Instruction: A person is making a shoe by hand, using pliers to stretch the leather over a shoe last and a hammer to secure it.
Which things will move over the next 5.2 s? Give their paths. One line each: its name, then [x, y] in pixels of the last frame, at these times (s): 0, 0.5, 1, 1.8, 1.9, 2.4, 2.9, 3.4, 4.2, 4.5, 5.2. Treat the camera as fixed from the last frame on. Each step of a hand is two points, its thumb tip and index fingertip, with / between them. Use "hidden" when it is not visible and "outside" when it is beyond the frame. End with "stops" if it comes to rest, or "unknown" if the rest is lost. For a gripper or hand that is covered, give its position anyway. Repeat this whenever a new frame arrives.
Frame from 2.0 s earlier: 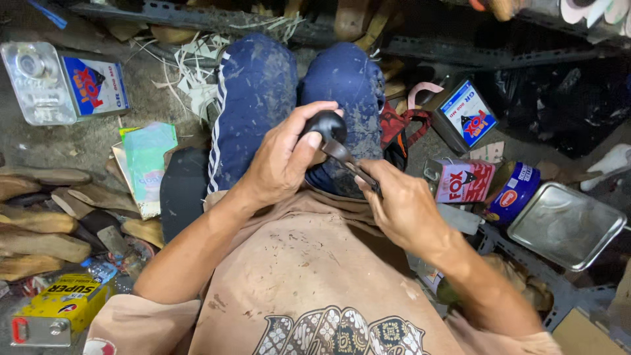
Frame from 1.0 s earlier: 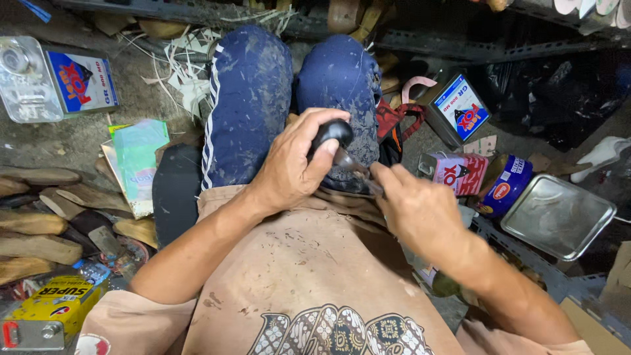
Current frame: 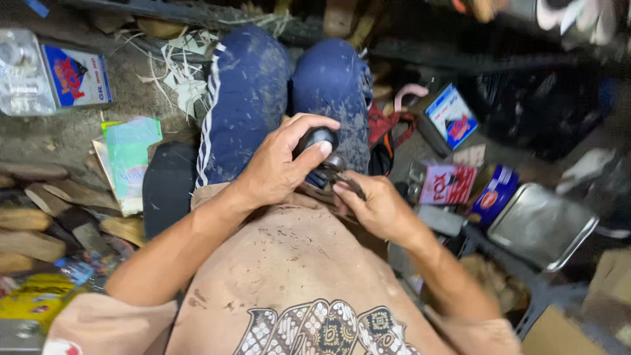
black leather shoe on wooden last: [315, 143] [312, 136] [312, 134] [303, 112] [295, 116] [294, 105] [291, 110] [290, 112] [307, 122] [316, 126] [318, 123]
metal lasting pliers: [343, 178] [343, 206] stops
cobbler's hammer with wooden handle: [483, 9] outside [414, 100] [434, 99] [420, 100] [352, 94] [329, 101] [360, 101] [452, 170] [399, 143] [414, 147]
left hand: [326, 147]/[339, 123] [325, 142]/[319, 89] [336, 139]/[314, 79] [312, 115]/[290, 45] [302, 86]/[274, 24] [297, 93]/[279, 38] [293, 93]/[272, 40] [294, 91]/[283, 41] [346, 129]/[321, 79] [344, 139]/[325, 87] [346, 136]/[329, 83]
right hand: [335, 187]/[339, 203] outside [397, 128]/[421, 143] [436, 115]/[442, 77] [418, 122]/[399, 91] [334, 119]/[334, 100] [319, 117]/[317, 113] [335, 125]/[329, 130] [380, 160]/[378, 183] [372, 148]/[380, 170] [359, 144]/[358, 129]

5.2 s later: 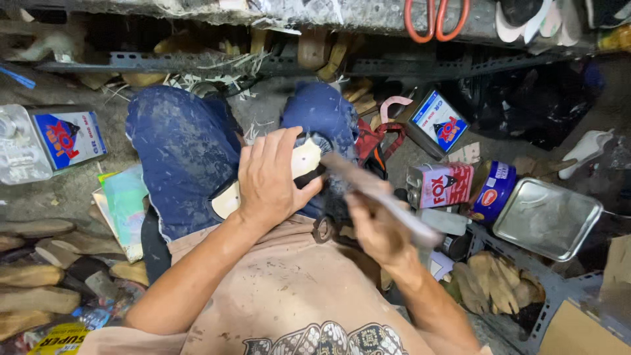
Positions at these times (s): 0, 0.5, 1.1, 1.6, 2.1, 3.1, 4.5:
black leather shoe on wooden last: [294, 166] [291, 165] [283, 179] [271, 173] [269, 164] [268, 176] [260, 254]
cobbler's hammer with wooden handle: [377, 199] [373, 199] [387, 180] [356, 170] [393, 204] [341, 159] [356, 278]
left hand: [323, 173]/[298, 128] [324, 172]/[295, 128] [286, 154]/[255, 108] [282, 138]/[284, 122] [277, 133]/[276, 117] [274, 145]/[274, 121] [274, 266]/[281, 234]
right hand: [333, 186]/[330, 170] [333, 194]/[347, 200] [367, 181]/[365, 155] [336, 170]/[324, 165] [341, 187]/[343, 189] [308, 156]/[294, 141] [340, 278]/[342, 262]

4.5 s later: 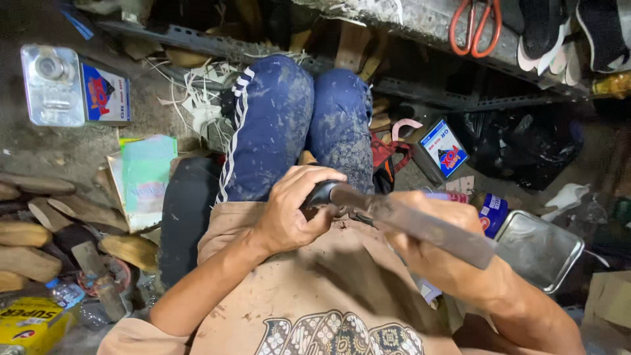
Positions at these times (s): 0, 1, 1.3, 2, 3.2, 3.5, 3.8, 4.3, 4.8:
black leather shoe on wooden last: [317, 192] [290, 178] [287, 176] [277, 181] [335, 151] [331, 137] [333, 138] [305, 140] [288, 112]
cobbler's hammer with wooden handle: [406, 221] [376, 195] [388, 190] [347, 210] [433, 174] [434, 161] [423, 113] outside [452, 18]
left hand: [329, 205]/[340, 177] [296, 195]/[304, 172] [294, 203]/[296, 179] [251, 202]/[259, 180] [322, 172]/[316, 138] [320, 158]/[310, 126] [322, 158]/[311, 129] [298, 167]/[304, 153] [256, 91]/[295, 83]
right hand: [393, 218]/[391, 210] [359, 198]/[361, 218] [351, 198]/[341, 186] [327, 205]/[327, 199] [420, 174]/[415, 195] [418, 163]/[413, 184] [416, 116]/[410, 136] [442, 4]/outside [370, 83]/[381, 52]

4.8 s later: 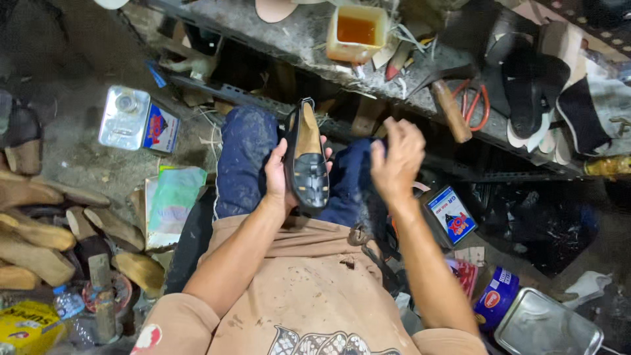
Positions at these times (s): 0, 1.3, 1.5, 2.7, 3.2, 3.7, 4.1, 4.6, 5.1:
black leather shoe on wooden last: [307, 158] [305, 162] [306, 164] [308, 170] [312, 180] [313, 176] [323, 170] [359, 174] [363, 176]
metal lasting pliers: [370, 251] [370, 251] [370, 251] [402, 263] [373, 233] [375, 232] [392, 202] [380, 206] [401, 201]
left hand: [284, 139]/[316, 136] [276, 142]/[316, 139] [278, 144]/[319, 141] [282, 149]/[327, 143] [279, 155]/[338, 165] [296, 160]/[341, 164] [303, 178]/[292, 146] [358, 176]/[365, 154] [361, 185]/[375, 157]
right hand: [377, 144]/[387, 120] [357, 156]/[366, 138] [357, 156]/[366, 137] [422, 248]/[398, 239] [382, 214]/[366, 217] [383, 215]/[366, 217] [374, 222]/[376, 202] [384, 219]/[371, 215] [412, 213]/[412, 226]

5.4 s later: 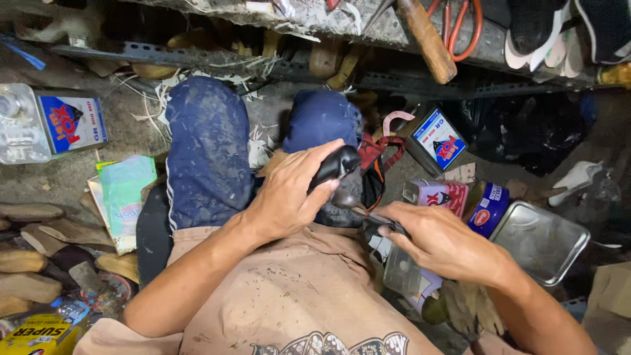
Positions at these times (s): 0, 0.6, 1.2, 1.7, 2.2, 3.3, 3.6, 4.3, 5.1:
black leather shoe on wooden last: [330, 168] [324, 168] [339, 172] [324, 166] [321, 157] [321, 167] [323, 163] [329, 169] [293, 154]
metal lasting pliers: [372, 216] [371, 196] [380, 195] [354, 197] [349, 191] [351, 195] [358, 185] [365, 193] [345, 219]
left hand: [332, 183]/[340, 144] [323, 186]/[332, 143] [341, 185]/[348, 149] [326, 172]/[336, 145] [315, 161]/[327, 134] [324, 172]/[332, 147] [322, 169]/[332, 141] [334, 174]/[340, 151] [279, 142]/[275, 118]
right hand: [386, 231]/[373, 218] [386, 217]/[380, 206] [416, 205]/[400, 183] [394, 212]/[383, 193] [369, 204]/[357, 188] [379, 219]/[371, 190] [378, 199]/[371, 196] [393, 208]/[382, 188] [354, 233]/[339, 222]

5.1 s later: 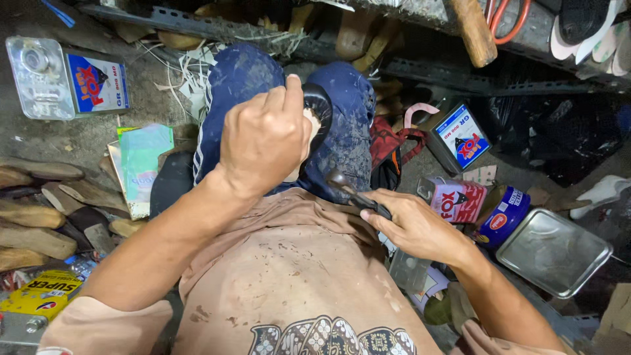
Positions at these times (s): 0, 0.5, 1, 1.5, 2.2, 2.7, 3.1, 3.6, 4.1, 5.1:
black leather shoe on wooden last: [312, 123] [325, 133] [331, 138] [334, 139] [325, 140] [350, 152] [328, 134] [335, 146] [329, 134] [337, 134]
metal lasting pliers: [359, 196] [367, 187] [375, 172] [369, 189] [368, 177] [388, 189] [367, 171] [366, 182] [356, 182] [363, 172]
left hand: [299, 109]/[297, 84] [327, 153]/[335, 100] [333, 153]/[347, 111] [335, 155]/[347, 113] [336, 154]/[347, 123] [337, 168]/[355, 133] [332, 150]/[342, 109] [336, 177]/[344, 123] [325, 140]/[338, 116] [329, 139]/[346, 114]
right hand: [366, 213]/[352, 201] [370, 203]/[362, 210] [386, 191]/[379, 181] [375, 202]/[362, 187] [372, 193]/[364, 177] [391, 213]/[398, 221] [366, 192]/[364, 169] [368, 197]/[369, 184] [367, 201]/[359, 190] [377, 190]/[364, 178]

